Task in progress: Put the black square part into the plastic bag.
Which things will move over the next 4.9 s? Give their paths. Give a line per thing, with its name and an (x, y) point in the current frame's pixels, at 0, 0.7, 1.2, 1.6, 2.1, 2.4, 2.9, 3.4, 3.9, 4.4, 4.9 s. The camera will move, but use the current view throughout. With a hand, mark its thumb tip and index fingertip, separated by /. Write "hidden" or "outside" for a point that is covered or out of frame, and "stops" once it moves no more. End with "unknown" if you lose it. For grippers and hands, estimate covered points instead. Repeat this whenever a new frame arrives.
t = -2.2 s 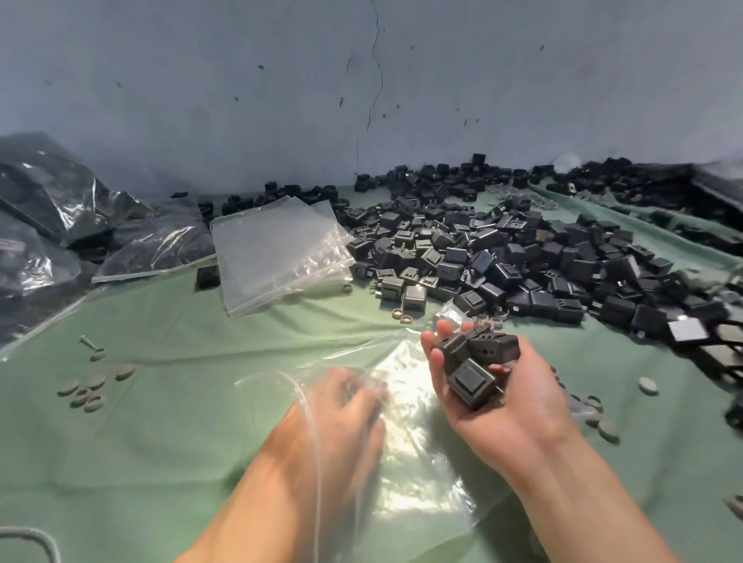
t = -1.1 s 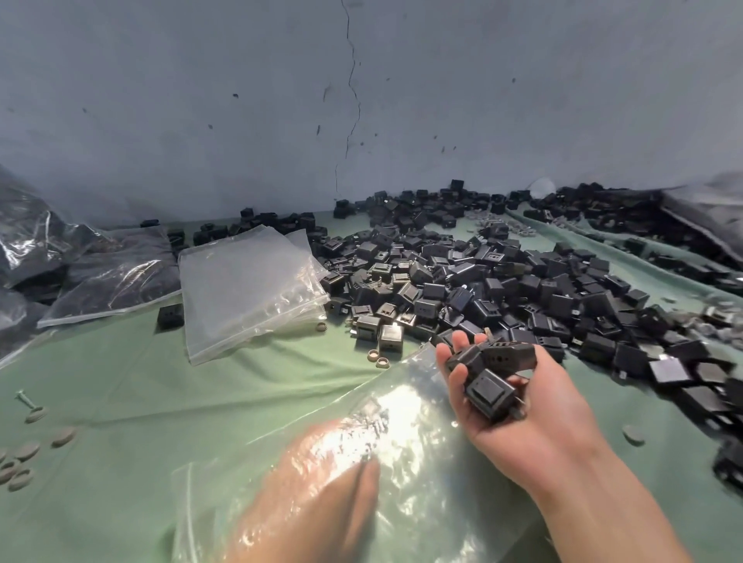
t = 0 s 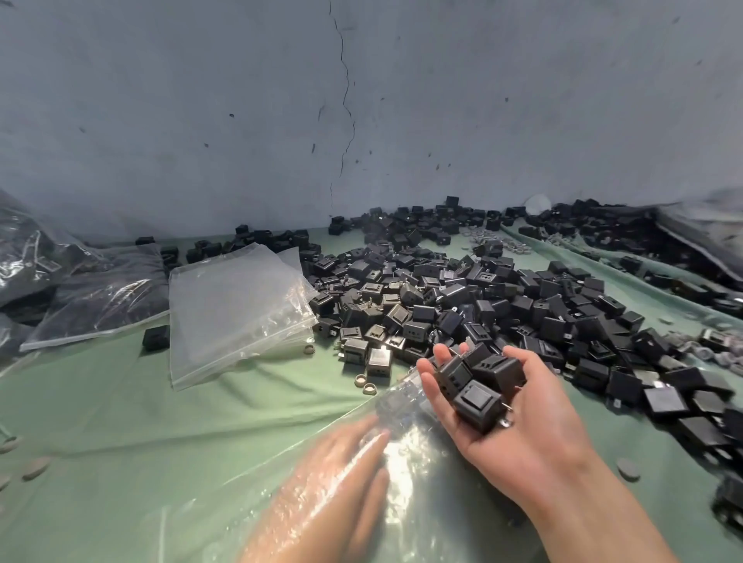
clear zip plastic bag: (360, 488) outside outside outside outside (324, 530) (335, 469) (316, 511) outside outside outside
first handful of black square parts: (478, 383) (356, 476) (297, 529) (416, 478) (469, 436) (482, 398) (476, 370) (451, 394) (312, 523) outside (486, 536)
black square part: hidden (326, 455) (168, 523) outside (286, 520) (380, 473) (408, 422) stops
black square part: hidden (361, 430) (292, 473) (410, 433) (457, 405) (475, 376) (464, 355) (440, 370) (315, 461) outside outside
left hand: (387, 473)/(397, 442) outside/(144, 525) outside/(155, 527) outside (284, 551)/(299, 513) (401, 507)/(392, 478) (425, 435)/(418, 442) (328, 488)/(350, 493) (220, 510)/(250, 491) outside/(100, 562) outside/(247, 543)
right hand: (495, 340)/(451, 341) (385, 424)/(327, 413) (312, 466)/(252, 464) (433, 435)/(379, 414) (489, 406)/(436, 389) (500, 371)/(459, 353) (493, 339)/(462, 326) (469, 352)/(434, 338) (314, 472)/(288, 430) (327, 514)/(312, 476) (461, 452)/(464, 452)

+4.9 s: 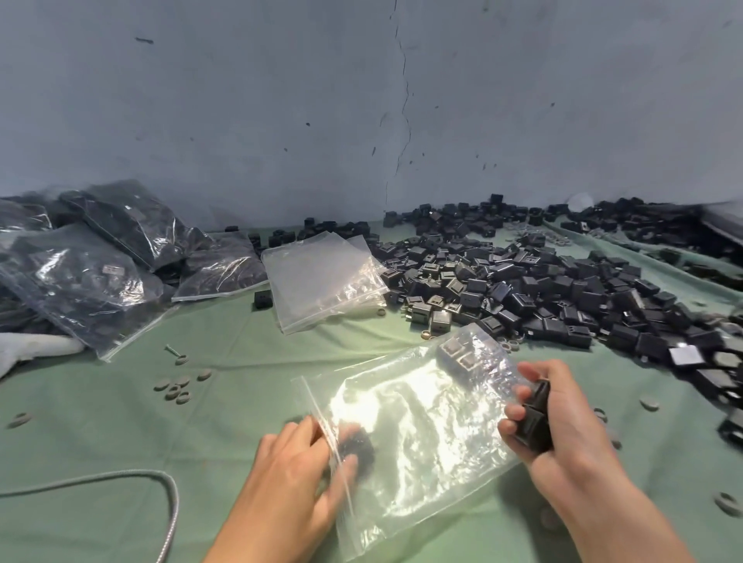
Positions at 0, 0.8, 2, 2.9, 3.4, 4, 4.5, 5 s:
clear zip plastic bag: (420, 427) (431, 407) (443, 404) (439, 432) (433, 426) (426, 429) (419, 418) (435, 414)
first handful of black square parts: (534, 418) (557, 366) (542, 347) (439, 426) hidden hidden hidden (549, 355)
black square part: (354, 448) (447, 399) (484, 375) stops
black square part: hidden hidden hidden (268, 415) (400, 425) (470, 410) (503, 393) (506, 391)
left hand: (351, 459)/(366, 414) (464, 406)/(460, 401) (431, 406)/(445, 408) (294, 432)/(276, 413) (413, 446)/(417, 435) (477, 428)/(477, 404) (506, 414)/(498, 400) (451, 390)/(452, 400)
right hand: (517, 364)/(518, 366) (549, 317)/(543, 327) (536, 298)/(530, 293) (406, 362)/(400, 348) (538, 364)/(527, 359) (527, 371)/(527, 368) (524, 372)/(529, 377) (523, 299)/(504, 303)

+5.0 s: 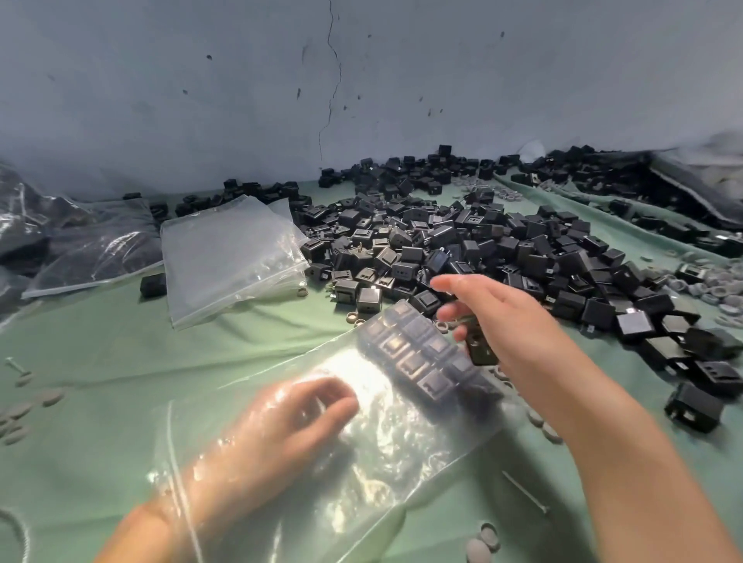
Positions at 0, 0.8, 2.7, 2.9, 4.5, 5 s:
clear zip plastic bag: (337, 435) (292, 507) (307, 464) (324, 448) (330, 417) (381, 405)
black square part: hidden (185, 450) (419, 452) (438, 441) hidden (433, 426)
left hand: (359, 400)/(363, 411) (164, 516)/(173, 446) (423, 548)/(426, 451) (431, 446)/(436, 415) (150, 326)/(186, 312) (399, 298)/(376, 262)
right hand: (450, 274)/(427, 281) (185, 430)/(147, 382) (407, 314)/(393, 324) (498, 334)/(477, 333) (412, 298)/(408, 291) (422, 288)/(416, 284)

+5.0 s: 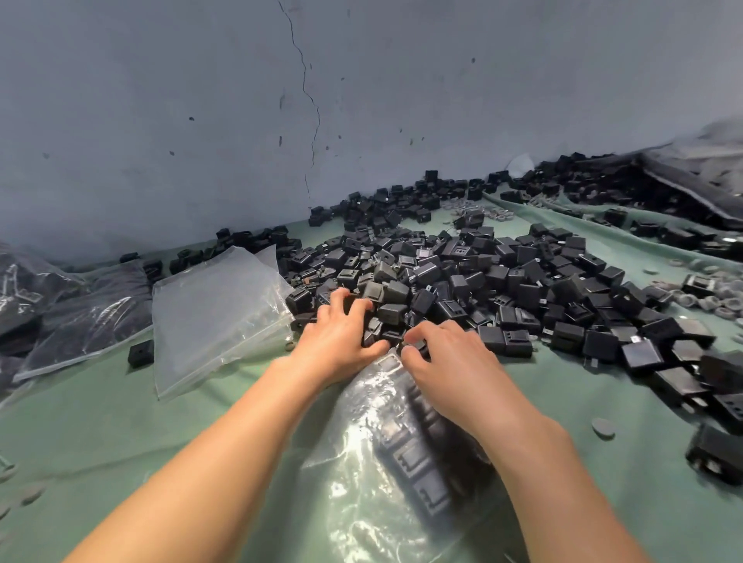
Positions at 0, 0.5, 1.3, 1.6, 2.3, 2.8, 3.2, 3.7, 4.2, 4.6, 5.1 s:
clear zip plastic bag: (371, 476) (372, 472) outside outside (271, 562) (275, 533) (267, 517) (286, 501) (277, 526) outside outside
second handful of black square parts: hidden (363, 326) (375, 392) (362, 458) (446, 400) (439, 358) (423, 339) (435, 339) (410, 363) (347, 446) (377, 474)
black square part: hidden hidden (393, 349) (181, 368) (251, 489) (288, 462) (295, 460) (344, 411) (350, 398) stops
black square part: hidden hidden hidden hidden hidden hidden hidden hidden hidden (318, 461) outside
left hand: (390, 343)/(365, 305) (379, 330)/(355, 310) (408, 391)/(382, 346) (158, 413)/(130, 401) (227, 533)/(240, 518) (268, 478)/(286, 435) (266, 501)/(284, 500) (316, 466)/(328, 417) (232, 517)/(252, 501) (167, 531)/(197, 477) outside/(80, 546)
right hand: (407, 338)/(403, 330) (416, 338)/(410, 328) (385, 352)/(346, 363) (391, 392)/(355, 386) (460, 364)/(448, 353) (453, 328)/(444, 312) (433, 307)/(424, 292) (443, 310)/(439, 299) (417, 326)/(409, 315) (364, 392)/(349, 390) (379, 424)/(364, 422)

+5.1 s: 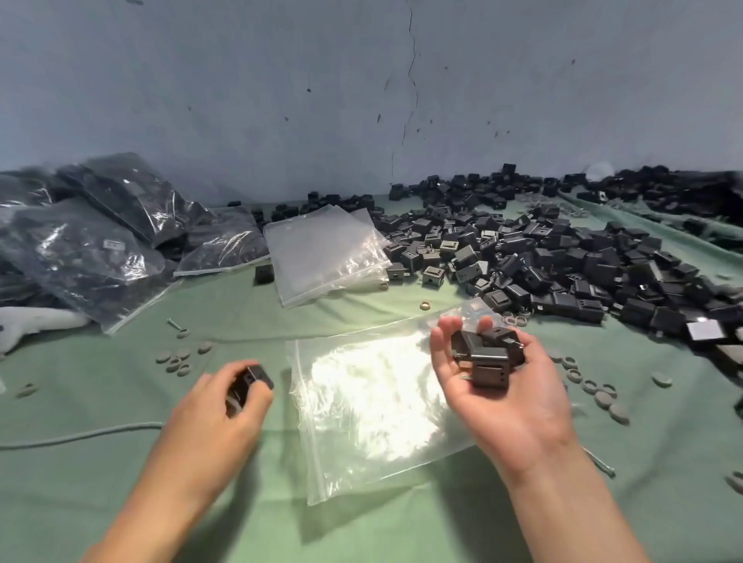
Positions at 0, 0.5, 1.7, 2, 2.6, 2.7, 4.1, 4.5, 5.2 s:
clear zip plastic bag: (406, 400) (407, 395) (402, 381) (405, 384) (402, 392) (403, 398) (412, 395) (411, 382) (404, 384)
second handful of black square parts: (489, 354) (538, 345) (520, 290) (522, 290) (503, 312) (496, 318) (547, 335) (537, 297) (519, 282)
black square part: (250, 385) (359, 396) (431, 351) (442, 345) hidden hidden (446, 338) stops
black square part: hidden hidden hidden hidden (501, 327) (492, 334) (376, 391) (439, 371) (458, 355)
left hand: (268, 380)/(267, 369) (365, 413)/(370, 391) (439, 353)/(433, 349) (453, 349)/(441, 353) (341, 371)/(361, 382) (294, 372)/(307, 386) (373, 410)/(378, 376) (455, 376)/(442, 362) (458, 372)/(430, 366)
right hand: (493, 322)/(485, 316) (540, 319)/(538, 313) (517, 271)/(511, 259) (519, 272)/(513, 260) (509, 284)/(496, 279) (506, 288)/(491, 281) (552, 314)/(546, 306) (542, 278)/(532, 270) (524, 263)/(512, 258)

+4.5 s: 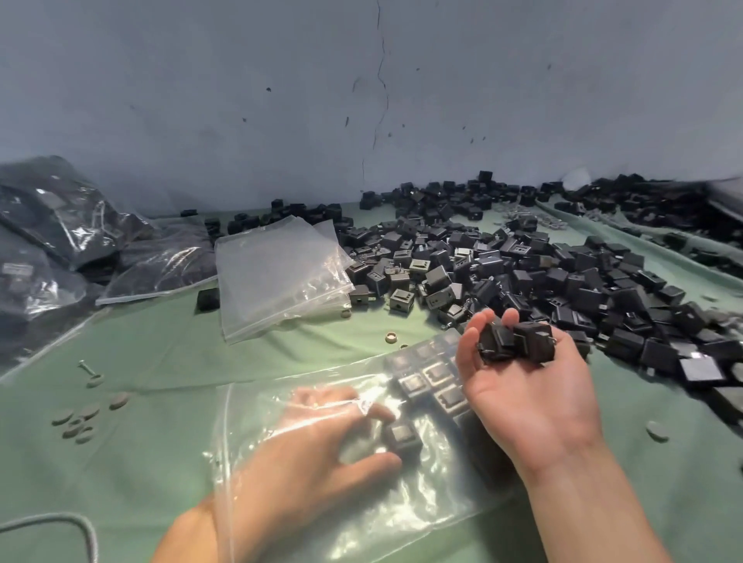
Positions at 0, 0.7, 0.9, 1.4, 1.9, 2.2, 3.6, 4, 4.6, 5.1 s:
clear zip plastic bag: (366, 453) (361, 448) (356, 461) (388, 505) (388, 505) (346, 480) (380, 426) (374, 437) (379, 449) (379, 449)
second handful of black square parts: (517, 341) (495, 321) (479, 335) (319, 425) (453, 369) (461, 366) hidden hidden hidden hidden
black square part: (402, 436) (426, 406) stops
black square part: hidden hidden (461, 337) (307, 424) (203, 477) (315, 475) (445, 433) stops
third handful of black square parts: hidden hidden hidden hidden hidden hidden (509, 333) (521, 337) (535, 363) (525, 339)
left hand: (416, 457)/(405, 424) (424, 435)/(392, 423) (363, 424)/(345, 444) (280, 476)/(270, 428) (220, 508)/(209, 470) (312, 529)/(319, 464) (386, 451)/(388, 416) (256, 423)/(252, 414) (158, 408)/(154, 420) (178, 355)/(182, 370)
right hand: (522, 318)/(510, 309) (501, 298)/(487, 293) (489, 307)/(470, 304) (327, 382)/(302, 408) (446, 332)/(425, 350) (463, 335)/(458, 346) (478, 324)/(502, 324) (495, 329)/(520, 328) (514, 367)/(524, 358) (504, 338)/(514, 336)

